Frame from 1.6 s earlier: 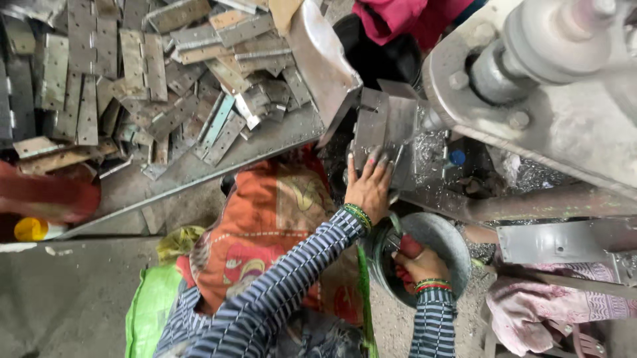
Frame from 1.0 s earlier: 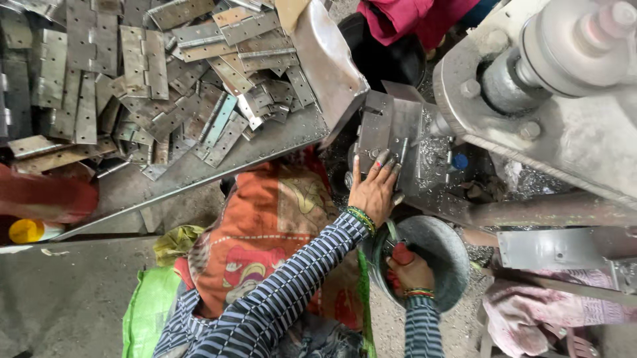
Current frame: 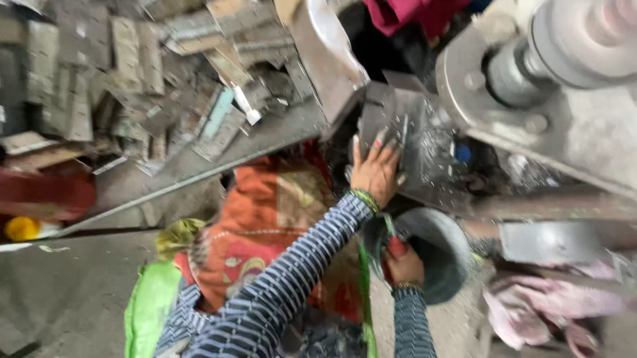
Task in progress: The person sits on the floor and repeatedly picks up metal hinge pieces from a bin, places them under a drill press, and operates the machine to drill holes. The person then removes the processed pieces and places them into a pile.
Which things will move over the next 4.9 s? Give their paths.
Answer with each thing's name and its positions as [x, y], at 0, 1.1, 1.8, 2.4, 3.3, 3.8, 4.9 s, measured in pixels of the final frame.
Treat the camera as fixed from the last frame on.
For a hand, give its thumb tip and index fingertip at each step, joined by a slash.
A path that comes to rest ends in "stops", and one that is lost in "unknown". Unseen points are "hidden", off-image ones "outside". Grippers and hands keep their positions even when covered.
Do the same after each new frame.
grey steel hinge: [400, 138] [401, 111] hidden hidden hidden hidden hidden
steel hinge with bluish leaf: [219, 124] [219, 124] [219, 124] [227, 106] [397, 162] [403, 156] [400, 143]
left hand: [405, 176]/[399, 146] [394, 135]/[401, 117] [326, 159]/[335, 142] [231, 135]/[225, 133] [394, 170]/[386, 153] [410, 189]/[399, 151] [401, 177]/[397, 146]
right hand: [381, 247]/[394, 243] [380, 247]/[397, 243] [390, 243]/[396, 249] [389, 245]/[397, 249] [385, 248]/[402, 242] [391, 251]/[396, 257] [395, 255]/[403, 255]

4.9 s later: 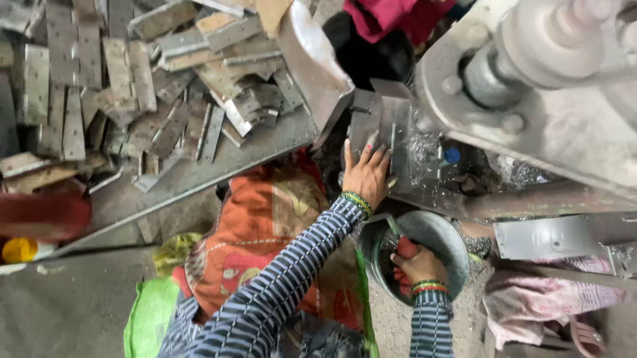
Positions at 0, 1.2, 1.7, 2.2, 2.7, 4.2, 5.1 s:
steel hinge with bluish leaf: [390, 148] [394, 135] [391, 128] [391, 115] [393, 193] [390, 158] [391, 145]
left hand: [394, 181]/[388, 152] [387, 162]/[390, 137] [385, 152]/[390, 130] [387, 137]/[392, 114] [373, 202]/[386, 189] [394, 187]/[387, 157] [389, 178]/[387, 154]

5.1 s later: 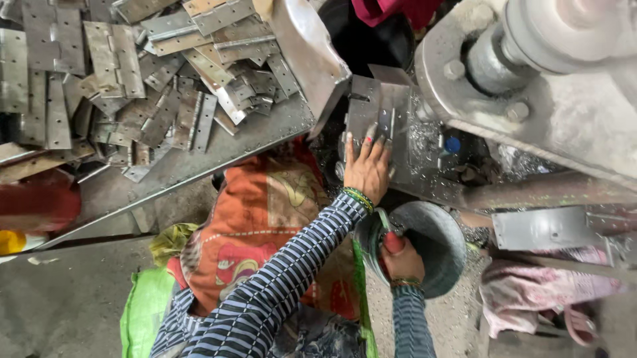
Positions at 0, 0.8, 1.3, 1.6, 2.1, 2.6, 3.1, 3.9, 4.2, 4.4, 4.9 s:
bent metal lever with red grip: [391, 239] [391, 237] [389, 239] [401, 236] [390, 237] [399, 229] [400, 229] [394, 234] [391, 234] [403, 232] [392, 238]
steel hinge with bluish leaf: [390, 134] [390, 133] [393, 123] [390, 112] [392, 105] hidden hidden hidden hidden hidden hidden
steel hinge with brownish leaf: [195, 120] [195, 120] [195, 120] [195, 120] [195, 120] [195, 120] [207, 112] [389, 162] [382, 166] [389, 159] [390, 147]
left hand: [387, 168]/[385, 143] [389, 170]/[389, 146] [388, 154]/[390, 132] [391, 148]/[389, 123] [382, 153]/[385, 143] [351, 166]/[357, 143] [217, 119]/[210, 116] [361, 161]/[378, 154] [369, 176]/[378, 152] [400, 187]/[387, 154] [393, 179]/[388, 148]

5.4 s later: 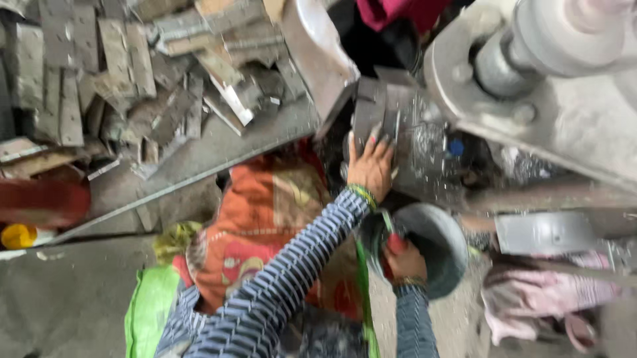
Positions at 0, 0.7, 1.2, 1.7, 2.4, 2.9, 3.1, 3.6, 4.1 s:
steel hinge with brownish leaf: [394, 134] [398, 125] [398, 122] [396, 107] [395, 200] [393, 158] [393, 159] [398, 151] [394, 149]
left hand: [394, 170]/[393, 143] [395, 150]/[397, 130] [390, 145]/[395, 125] [388, 132]/[396, 111] [384, 193]/[402, 185] [409, 196]/[404, 172] [390, 190]/[383, 157] [399, 184]/[394, 152] [394, 184]/[389, 154]

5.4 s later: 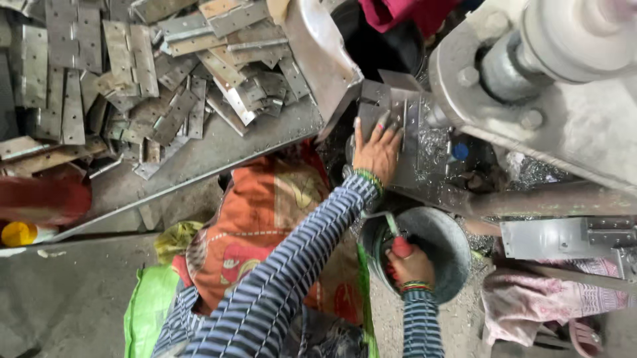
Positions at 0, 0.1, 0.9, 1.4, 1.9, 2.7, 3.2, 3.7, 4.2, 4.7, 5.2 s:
bent metal lever with red grip: [399, 244] [407, 242] [402, 242] [410, 237] [409, 232] [402, 237] [400, 240] [397, 243] [398, 242] [407, 240] [411, 239]
steel hinge with brownish leaf: [402, 125] [400, 118] [405, 111] [409, 101] hidden hidden hidden hidden hidden hidden hidden
dull grey steel hinge: [167, 113] [167, 113] [167, 113] [167, 113] [167, 113] [267, 138] [393, 168] [397, 157] [396, 155] [397, 140] [402, 130]
left hand: [392, 149]/[399, 126] [389, 139]/[397, 121] [392, 148]/[400, 128] [402, 148]/[407, 126] [253, 123]/[250, 118] [275, 153]/[266, 135] [397, 187]/[389, 163] [397, 186]/[396, 158] [398, 183]/[396, 159] [398, 170]/[397, 143] [400, 161]/[399, 137]
right hand: [389, 249]/[402, 250] [394, 254]/[407, 256] [389, 247]/[406, 249] [397, 245]/[407, 249] [396, 235]/[404, 240] [389, 248]/[403, 249] [386, 248]/[399, 251] [385, 245]/[402, 243] [388, 247]/[402, 245] [395, 252]/[407, 255] [399, 255]/[415, 260]

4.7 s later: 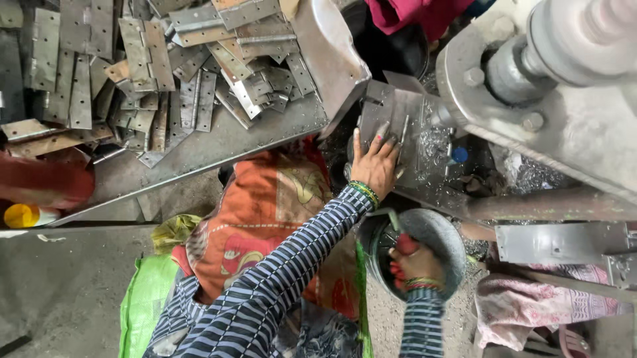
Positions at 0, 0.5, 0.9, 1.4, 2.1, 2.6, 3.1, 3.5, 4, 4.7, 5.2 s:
bent metal lever with red grip: [404, 241] [407, 240] [393, 244] [391, 245] [402, 238] [401, 238] [393, 243] [403, 241] [398, 242] [405, 241] [400, 243]
dull grey steel hinge: [400, 139] [405, 130] [405, 124] [404, 109] [400, 210] [398, 161] [402, 151] [400, 144] [401, 136] [403, 129] [404, 120]
left hand: [399, 170]/[398, 143] [400, 161]/[400, 138] [395, 152]/[402, 131] [391, 130]/[402, 111] [389, 200]/[403, 193] [407, 201]/[411, 175] [404, 181]/[398, 149] [394, 178]/[394, 151] [396, 174]/[396, 147] [400, 164]/[399, 141] [389, 149]/[399, 130]
right hand: [392, 252]/[403, 255] [396, 255]/[411, 261] [383, 249]/[398, 249] [379, 250]/[391, 250] [390, 250]/[400, 252] [389, 249]/[404, 248] [383, 247]/[396, 245] [391, 254]/[399, 258] [386, 249]/[397, 251] [391, 254]/[398, 261] [387, 252]/[404, 250]

